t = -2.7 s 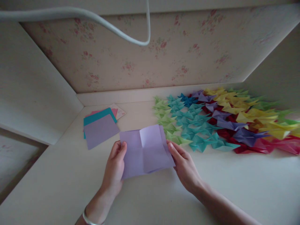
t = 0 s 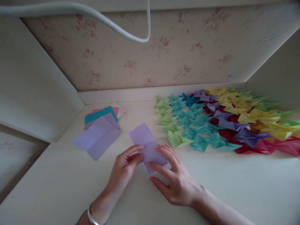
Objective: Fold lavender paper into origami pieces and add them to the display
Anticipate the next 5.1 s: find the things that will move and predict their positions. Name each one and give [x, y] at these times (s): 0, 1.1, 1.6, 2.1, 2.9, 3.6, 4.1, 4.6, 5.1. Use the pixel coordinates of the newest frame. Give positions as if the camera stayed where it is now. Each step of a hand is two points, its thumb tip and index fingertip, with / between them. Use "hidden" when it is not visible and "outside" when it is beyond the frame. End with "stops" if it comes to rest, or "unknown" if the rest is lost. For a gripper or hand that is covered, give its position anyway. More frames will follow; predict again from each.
lavender paper sheet: [148, 148] [147, 145] [150, 147] [151, 147] [152, 149] [151, 153] [141, 145] [146, 155] [150, 151]
left hand: [144, 154]/[143, 146] [151, 160]/[154, 155] [152, 162]/[154, 158] [151, 160]/[152, 156] [151, 157]/[134, 142] [152, 161]/[154, 170] [144, 152]/[143, 159] [137, 154]/[139, 146] [142, 151]/[141, 145]
right hand: [158, 174]/[150, 164] [163, 156]/[161, 161] [161, 153]/[161, 156] [163, 152]/[163, 156] [164, 152]/[170, 149] [154, 162]/[158, 152] [156, 156]/[158, 152] [158, 171]/[159, 155] [157, 170]/[151, 170]

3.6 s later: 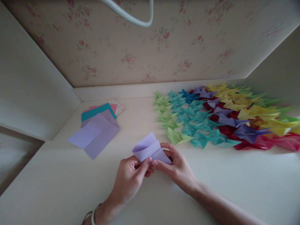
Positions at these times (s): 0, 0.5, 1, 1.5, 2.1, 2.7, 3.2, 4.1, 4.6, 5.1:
lavender paper sheet: [151, 150] [140, 143] [146, 153] [150, 148] [153, 148] [152, 149] [153, 147] [155, 151] [155, 153] [147, 146]
left hand: [152, 158]/[154, 167] [143, 149]/[143, 157] [136, 151]/[138, 143] [141, 149]/[140, 142] [147, 152]/[147, 150] [147, 155]/[149, 152] [147, 156]/[146, 148] [152, 158]/[152, 160] [152, 160]/[153, 168] [143, 150]/[144, 154]
right hand: [154, 159]/[158, 149] [156, 154]/[158, 149] [158, 168]/[159, 152] [157, 167]/[151, 168] [153, 173]/[147, 169] [159, 154]/[158, 156] [161, 151]/[159, 155] [161, 150]/[161, 150] [153, 163]/[154, 150] [156, 154]/[157, 150]

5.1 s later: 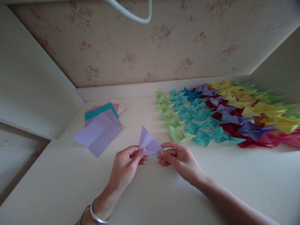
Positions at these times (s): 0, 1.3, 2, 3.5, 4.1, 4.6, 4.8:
lavender paper sheet: [149, 144] [165, 171] [154, 156] [158, 166] [155, 167] stops
left hand: [146, 148]/[147, 152] [158, 161]/[158, 170] [147, 150]/[145, 147] [157, 163]/[154, 158] [155, 157]/[153, 156] stops
right hand: [159, 152]/[160, 148] [165, 145]/[163, 154] [158, 153]/[154, 159] [158, 160]/[155, 154] [156, 163]/[153, 155] [157, 161]/[155, 156] [155, 165]/[155, 156]

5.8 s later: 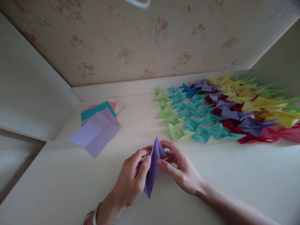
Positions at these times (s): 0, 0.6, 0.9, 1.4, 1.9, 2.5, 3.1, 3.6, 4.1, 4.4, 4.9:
lavender paper sheet: [154, 165] [167, 164] [171, 164] [168, 170] [157, 158] [152, 161] [154, 169] [157, 178] [154, 172] [150, 167] [151, 169]
left hand: [150, 157]/[156, 151] [153, 158]/[158, 151] [158, 167]/[163, 154] [153, 158]/[156, 154] [143, 148]/[145, 151] [142, 147]/[143, 146] [147, 151]/[145, 165] [152, 155]/[148, 172] [148, 152]/[149, 158] [145, 147]/[145, 152] [144, 147]/[144, 148]
right hand: [158, 161]/[156, 146] [158, 159]/[162, 140] [158, 162]/[164, 138] [156, 166]/[159, 142] [161, 157]/[159, 150] [159, 151]/[160, 162] [157, 157]/[154, 157] [155, 159]/[156, 166] [157, 155]/[161, 169] [161, 155]/[154, 150] [161, 165]/[157, 157]

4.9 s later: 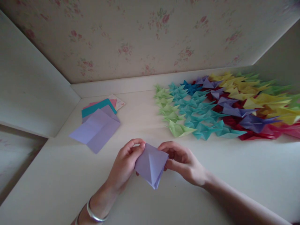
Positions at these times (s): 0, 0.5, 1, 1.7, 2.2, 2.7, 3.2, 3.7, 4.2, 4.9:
lavender paper sheet: [152, 164] [157, 160] [152, 163] [154, 163] [156, 159] [158, 158] [161, 159] [159, 166] [156, 168] [154, 170]
left hand: [145, 143]/[145, 144] [157, 163]/[154, 143] [153, 162]/[157, 155] [154, 163]/[158, 158] [157, 156]/[159, 164] [156, 155]/[158, 161] [154, 155]/[154, 142] [155, 152]/[155, 160] [151, 151]/[150, 161] [150, 150]/[150, 159]
right hand: [162, 161]/[158, 153] [166, 149]/[163, 148] [160, 166]/[155, 154] [162, 164]/[157, 159] [161, 152]/[159, 158] [162, 148]/[159, 153] [163, 145]/[164, 149] [158, 152]/[159, 154] [154, 159]/[155, 150] [156, 158]/[152, 153]

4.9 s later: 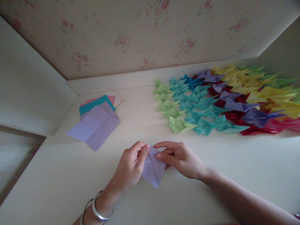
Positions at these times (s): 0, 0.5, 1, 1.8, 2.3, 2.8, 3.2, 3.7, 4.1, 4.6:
lavender paper sheet: [154, 166] [147, 160] [154, 151] [158, 167] [161, 165] [157, 157] [157, 159] [159, 154] [159, 156] [157, 154]
left hand: [149, 147]/[150, 156] [145, 141]/[144, 151] [155, 157]/[157, 151] [152, 165]/[159, 163] [154, 171]/[164, 168] [155, 154]/[159, 147] [156, 155]/[161, 152] [151, 149]/[154, 147] [152, 151]/[155, 146] [150, 149]/[152, 154]
right hand: [156, 155]/[152, 149] [162, 164]/[151, 149] [161, 150]/[161, 155] [167, 158]/[163, 158] [164, 154]/[159, 154] [160, 150]/[157, 151] [157, 153]/[153, 152] [160, 148]/[159, 152] [158, 151]/[155, 155] [160, 146]/[157, 151]

